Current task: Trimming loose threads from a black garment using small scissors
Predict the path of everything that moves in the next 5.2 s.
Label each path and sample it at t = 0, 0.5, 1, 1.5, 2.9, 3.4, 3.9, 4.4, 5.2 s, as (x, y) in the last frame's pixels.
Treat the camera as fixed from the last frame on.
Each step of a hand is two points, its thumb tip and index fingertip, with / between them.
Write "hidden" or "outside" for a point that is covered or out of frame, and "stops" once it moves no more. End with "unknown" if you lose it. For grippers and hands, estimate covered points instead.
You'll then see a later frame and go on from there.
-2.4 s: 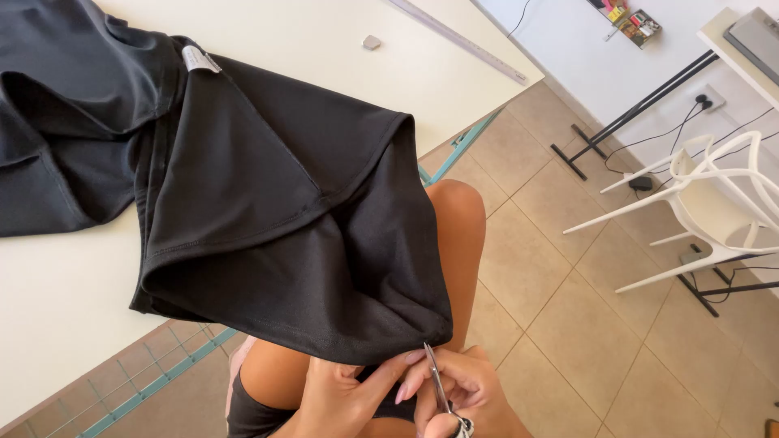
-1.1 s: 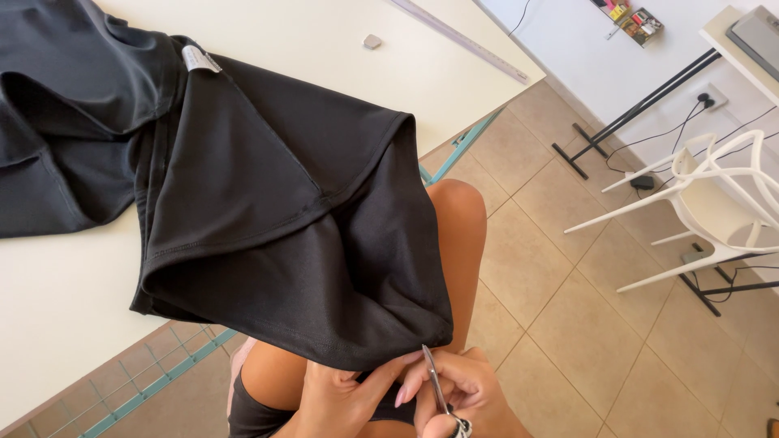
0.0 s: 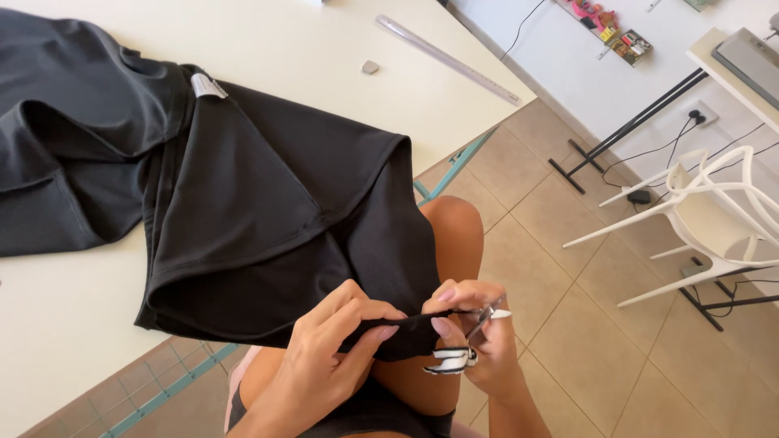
small scissors with striped handles: (470, 336) (459, 337) (450, 338) (439, 368) (459, 378) (465, 404) (470, 376) (485, 385) (449, 418)
left hand: (389, 324)/(400, 316) (408, 339)/(408, 333) (397, 318)/(404, 321) (398, 329)/(390, 329) (357, 381)/(365, 376) (407, 354)/(405, 335) (398, 349)/(408, 348) (417, 364)/(426, 369) (406, 363)/(417, 337)
right hand: (436, 319)/(453, 303) (426, 321)/(443, 305) (424, 307)/(439, 303) (415, 336)/(418, 329) (444, 345)/(433, 348) (436, 344)/(443, 363) (402, 359)/(445, 346) (455, 338)/(457, 348) outside/(428, 395)

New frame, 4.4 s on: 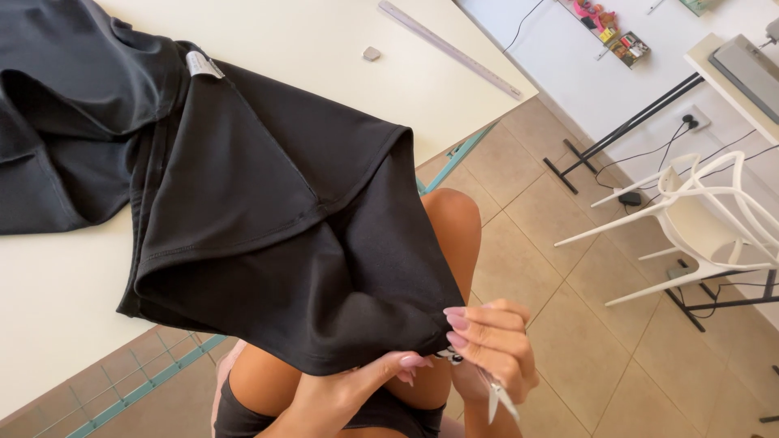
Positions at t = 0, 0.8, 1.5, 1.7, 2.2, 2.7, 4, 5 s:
small scissors with striped handles: (486, 380) (446, 413) (450, 398) (441, 404) stops
left hand: (415, 357)/(424, 363) (404, 356)/(416, 330) (404, 360)/(419, 359) (401, 359)/(413, 371) (400, 361)/(398, 382) (401, 359)/(386, 389) (402, 357)/(397, 385) (404, 364)/(397, 389)
right hand: (456, 332)/(457, 341) outside/(424, 389) (449, 431)/(416, 379) (447, 434)/(402, 396) outside/(404, 392) (442, 436)/(404, 392) (441, 437)/(405, 391) outside/(404, 399)

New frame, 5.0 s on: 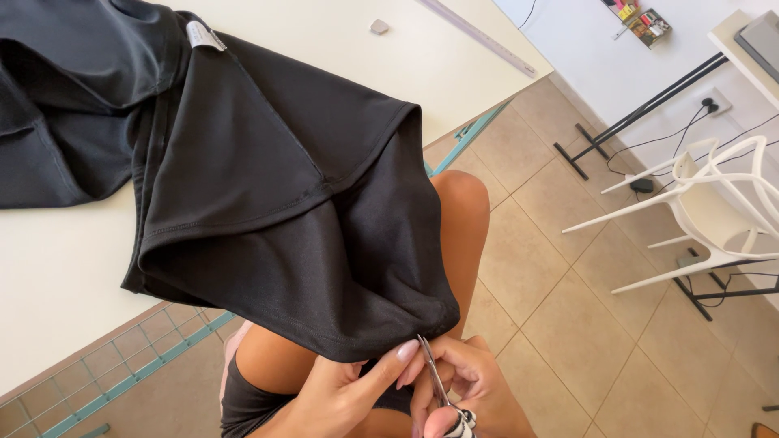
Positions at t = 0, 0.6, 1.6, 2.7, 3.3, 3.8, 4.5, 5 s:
small scissors with striped handles: (442, 392) (441, 393) (440, 394) (446, 391) (468, 384) (443, 392) (475, 377) (457, 340)
left hand: (410, 349)/(402, 374) (407, 347)/(401, 372) (407, 349)/(407, 371) (404, 352)/(410, 373) (404, 351)/(438, 331) (400, 350)/(396, 379) (396, 338)/(413, 307) (396, 313)/(401, 307)
right hand: (442, 429)/(409, 384) (443, 429)/(406, 388) (437, 431)/(408, 390) (444, 426)/(415, 387) (451, 416)/(438, 367) (438, 430)/(411, 389) (447, 340)/(454, 333) (414, 320)/(422, 313)

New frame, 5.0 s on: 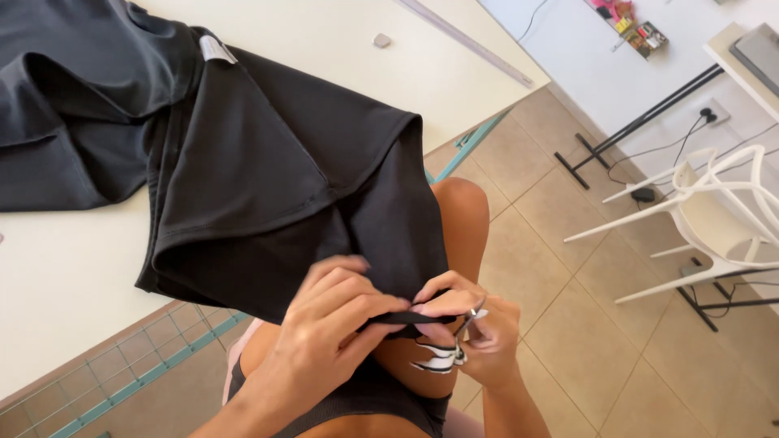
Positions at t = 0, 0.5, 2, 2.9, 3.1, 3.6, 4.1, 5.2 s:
small scissors with striped handles: (459, 339) (474, 304) (444, 351) (463, 371) (467, 385) (488, 393) (481, 327) (481, 325)
left hand: (399, 312)/(403, 306) (382, 304)/(386, 311) (405, 313)/(407, 328) (393, 303)/(390, 327) (396, 303)/(396, 324) (402, 302)/(401, 319) (390, 326)/(409, 313) (396, 318)/(410, 301)
right hand: (416, 320)/(424, 313) (437, 286)/(451, 278) (418, 317)/(418, 312) (424, 333)/(441, 343) (440, 354)/(432, 359) (449, 380)/(460, 366) (451, 303)/(468, 306) (451, 303)/(468, 295)

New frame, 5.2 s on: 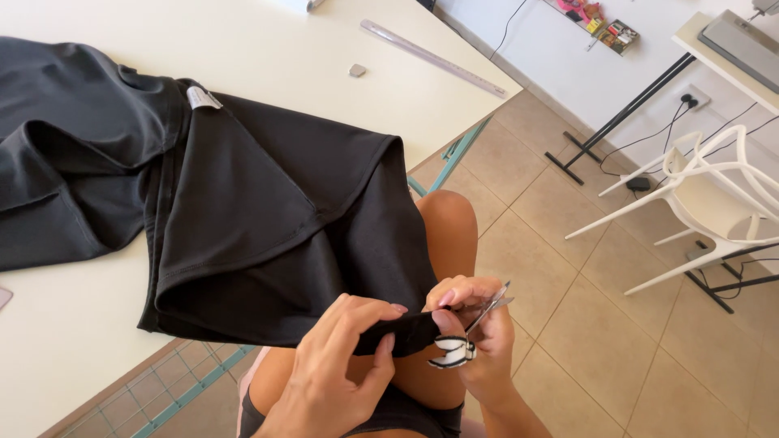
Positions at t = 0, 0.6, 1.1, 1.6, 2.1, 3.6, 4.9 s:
small scissors with striped handles: (469, 332) (465, 339) (438, 373) (449, 353) (431, 371) (446, 357) (496, 358)
left hand: (386, 333)/(397, 315) (396, 340)/(390, 314) (390, 334)/(381, 313) (404, 349)/(383, 305) (395, 343)/(376, 300) (345, 334)/(375, 354) (354, 341)/(358, 295)
right hand: (438, 313)/(453, 304) (434, 321)/(451, 318) (407, 338)/(421, 332) (422, 323)/(444, 327) (420, 344)/(413, 336) (434, 323)/(427, 336) (493, 311)/(487, 326)

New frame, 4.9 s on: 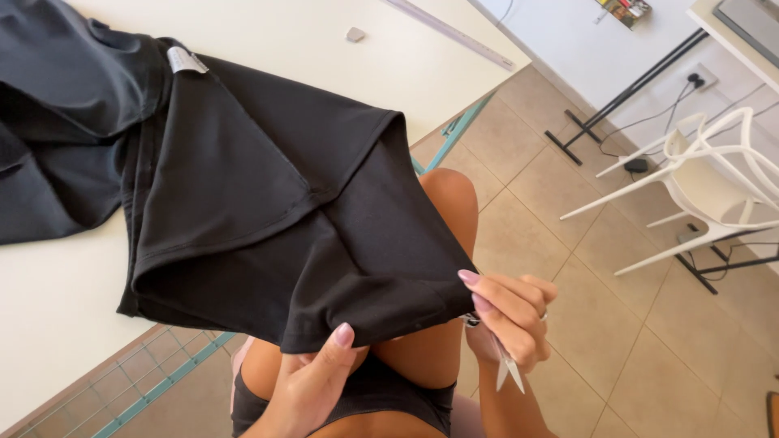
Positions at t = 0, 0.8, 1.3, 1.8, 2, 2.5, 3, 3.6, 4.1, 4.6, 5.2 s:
black garment: (241, 195) (275, 214) (400, 224) (483, 321) (428, 354) (403, 377) (405, 379) (397, 388) (380, 399) (393, 390) (397, 385)
small scissors with striped handles: (494, 348) (709, 347) (615, 322) (532, 299) (501, 291) (494, 329) (487, 334) (460, 341) (448, 351) (463, 352) (467, 343)
loose black thread: hidden hidden hidden hidden hidden hidden hidden (385, 323) (364, 322) (251, 270) (142, 218)
left hand: (345, 328)/(350, 279) (166, 303)/(122, 249) (438, 211)/(439, 153) (490, 360)/(510, 357) (381, 310)/(386, 285) (385, 351)/(385, 361) (400, 347)/(409, 317) (392, 325)/(387, 327) (372, 322)/(374, 330) (261, 303)/(268, 305) (105, 245)/(102, 146)
right hand: (493, 300)/(486, 314) (733, 325)/(696, 302) unknown

